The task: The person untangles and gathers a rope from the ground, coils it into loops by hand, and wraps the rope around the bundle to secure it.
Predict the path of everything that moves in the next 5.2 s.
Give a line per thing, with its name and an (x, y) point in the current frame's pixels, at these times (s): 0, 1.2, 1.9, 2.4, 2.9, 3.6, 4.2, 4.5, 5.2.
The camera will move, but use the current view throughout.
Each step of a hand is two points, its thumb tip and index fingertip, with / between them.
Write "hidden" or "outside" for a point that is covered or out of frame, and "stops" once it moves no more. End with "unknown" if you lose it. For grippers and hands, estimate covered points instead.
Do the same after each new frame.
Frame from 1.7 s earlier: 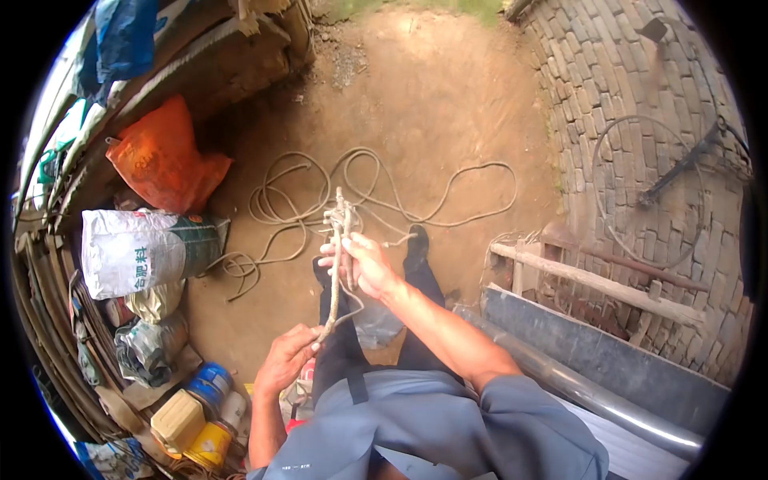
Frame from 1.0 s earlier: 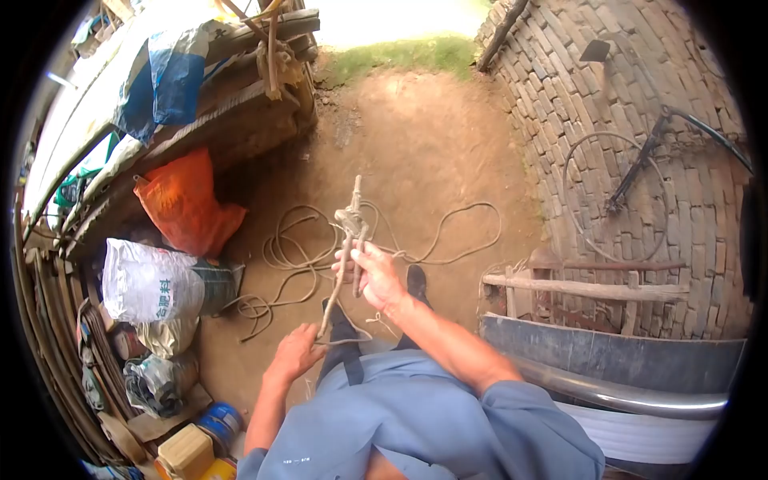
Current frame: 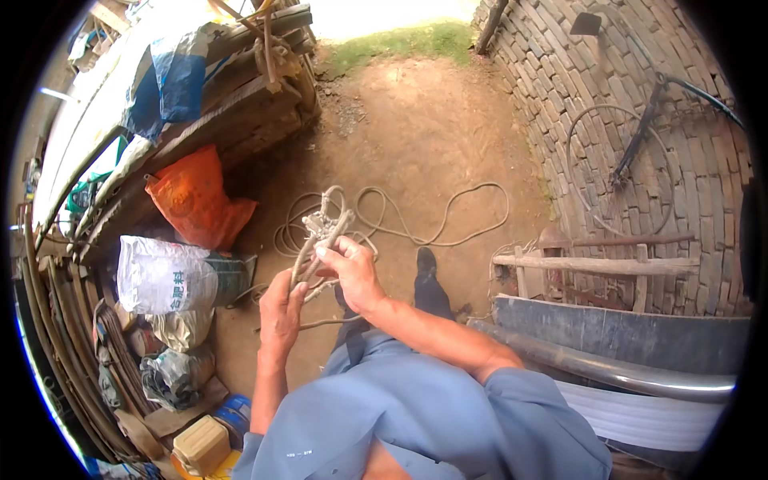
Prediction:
long beige knotted rope: (324, 230) (199, 234) (217, 288) (212, 323) (223, 314) (253, 299) (236, 284) (241, 297) (254, 264)
left hand: (303, 286)/(302, 269) (153, 339)/(161, 302) (104, 342)/(109, 322) (104, 410)/(102, 396) (123, 409)/(120, 399) (148, 379)/(147, 370) (159, 368)/(159, 358) (156, 370)/(155, 360) (164, 398)/(163, 392)
right hand: (322, 248)/(318, 248) (306, 266)/(306, 259) (367, 236)/(364, 230) (364, 223)/(365, 220) (357, 210)/(359, 208) (386, 189)/(384, 189) (384, 121)/(389, 124) (458, 45)/(462, 45) (541, 81)/(552, 73)

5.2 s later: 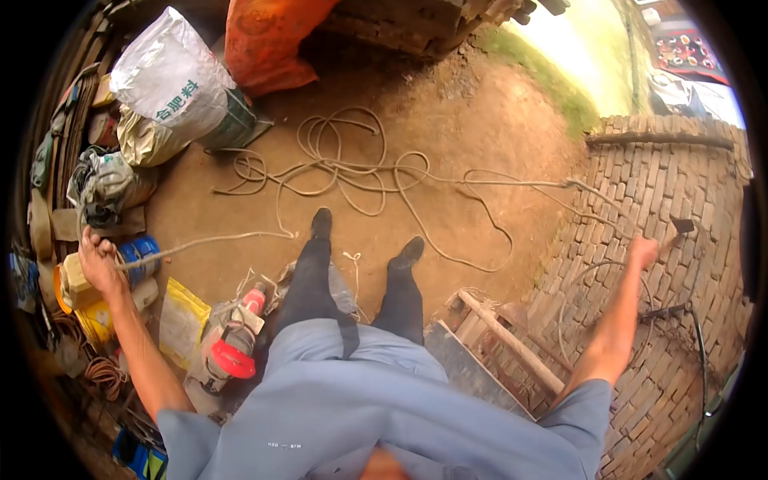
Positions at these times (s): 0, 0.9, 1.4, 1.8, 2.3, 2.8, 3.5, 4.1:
long beige knotted rope: (360, 172) (337, 155) (334, 153) (337, 156) (343, 154) (347, 199) (354, 184) (366, 186)
left hand: (85, 237)/(88, 224) (178, 265)/(178, 264) (195, 262)/(195, 262) (204, 259)/(205, 259) (212, 254)/(212, 254) (258, 212)/(261, 211) (297, 217)/(303, 213) (310, 265)/(324, 253)
right hand: (639, 237)/(649, 240) (371, 170)/(370, 164) (369, 169)/(368, 163) (365, 175)/(365, 170) (362, 176)/(365, 174) (365, 201)/(368, 190) (368, 284)/(371, 265) (504, 311)/(461, 268)

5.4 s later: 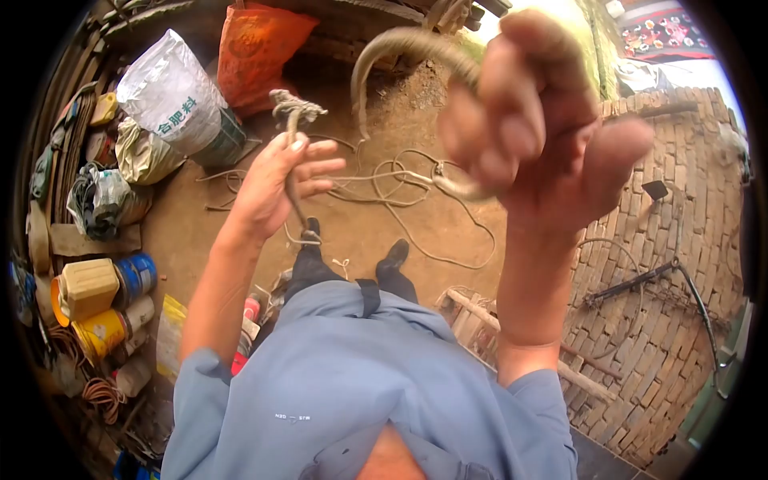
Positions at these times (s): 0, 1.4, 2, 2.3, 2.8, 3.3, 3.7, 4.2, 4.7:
long beige knotted rope: (360, 180) (383, 105) (381, 181) (393, 178) (385, 123) (363, 188) (361, 193) (362, 180) (360, 194)
left hand: (301, 139)/(311, 140) (398, 152)/(406, 137) (331, 109)/(338, 108) (324, 109)/(326, 102) (404, 175)/(408, 160) (345, 149)/(349, 139) (331, 136)/(342, 131) (295, 99)/(308, 90) (311, 77)/(335, 71)
right hand: (669, 156)/(488, 4) (398, 109)/(389, 103) (534, 271)/(496, 226) (539, 217)/(519, 192) (400, 138)/(381, 150) (410, 173)/(402, 165) (420, 277)/(420, 267) (456, 273)/(454, 269) (429, 185)/(425, 177)

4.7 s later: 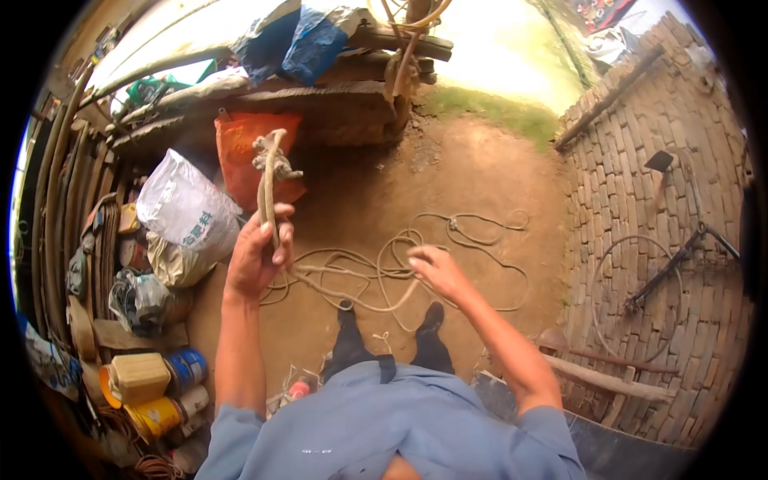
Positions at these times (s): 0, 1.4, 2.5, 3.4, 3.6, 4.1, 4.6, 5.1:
long beige knotted rope: (342, 294) (358, 240) (388, 214) (396, 242) (414, 227) (422, 187) (442, 194) (346, 232)
left hand: (264, 220)/(285, 203) (349, 255)/(364, 256) (372, 258)/(370, 278) (353, 288)/(350, 280) (309, 264)/(310, 268) (191, 114)/(181, 105) outside unknown
right hand: (413, 264)/(411, 255) (348, 297)/(353, 284) (394, 256)/(380, 236) unknown

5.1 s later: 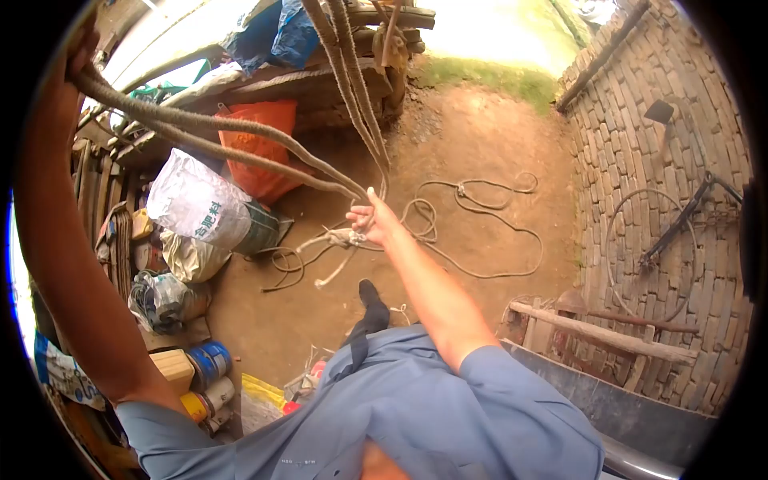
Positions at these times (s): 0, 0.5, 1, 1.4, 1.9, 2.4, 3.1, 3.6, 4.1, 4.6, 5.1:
long beige knotted rope: (336, 180) (277, 181) (294, 219) (404, 224) (512, 176) (579, 96) (472, 142) (362, 219) (277, 266) (220, 258) (251, 255)
right hand: (371, 187)/(352, 210) (347, 172)/(338, 183) (414, 166)/(416, 159) (540, 83)/(526, 83) unknown

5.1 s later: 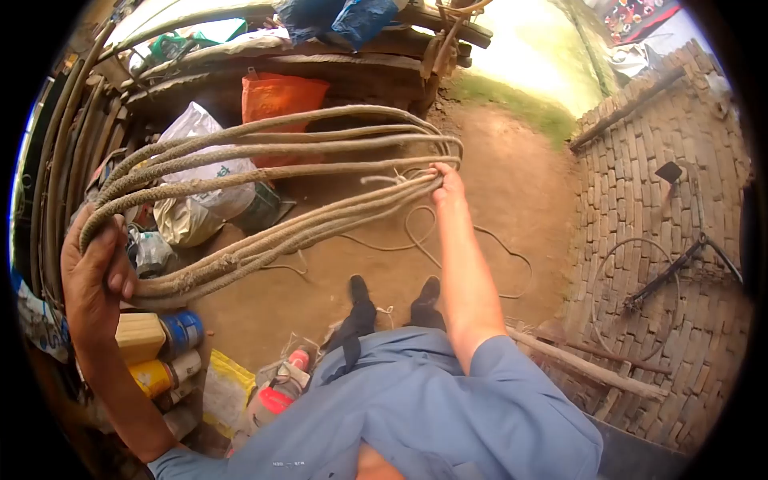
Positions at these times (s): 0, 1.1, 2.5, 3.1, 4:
long beige knotted rope: (288, 228) (544, 109) (547, 157) (411, 229) (276, 244)
left hand: (107, 223)/(115, 218) (372, 175)/(345, 142) (402, 55)/(396, 61) outside (96, 107)/(120, 88)

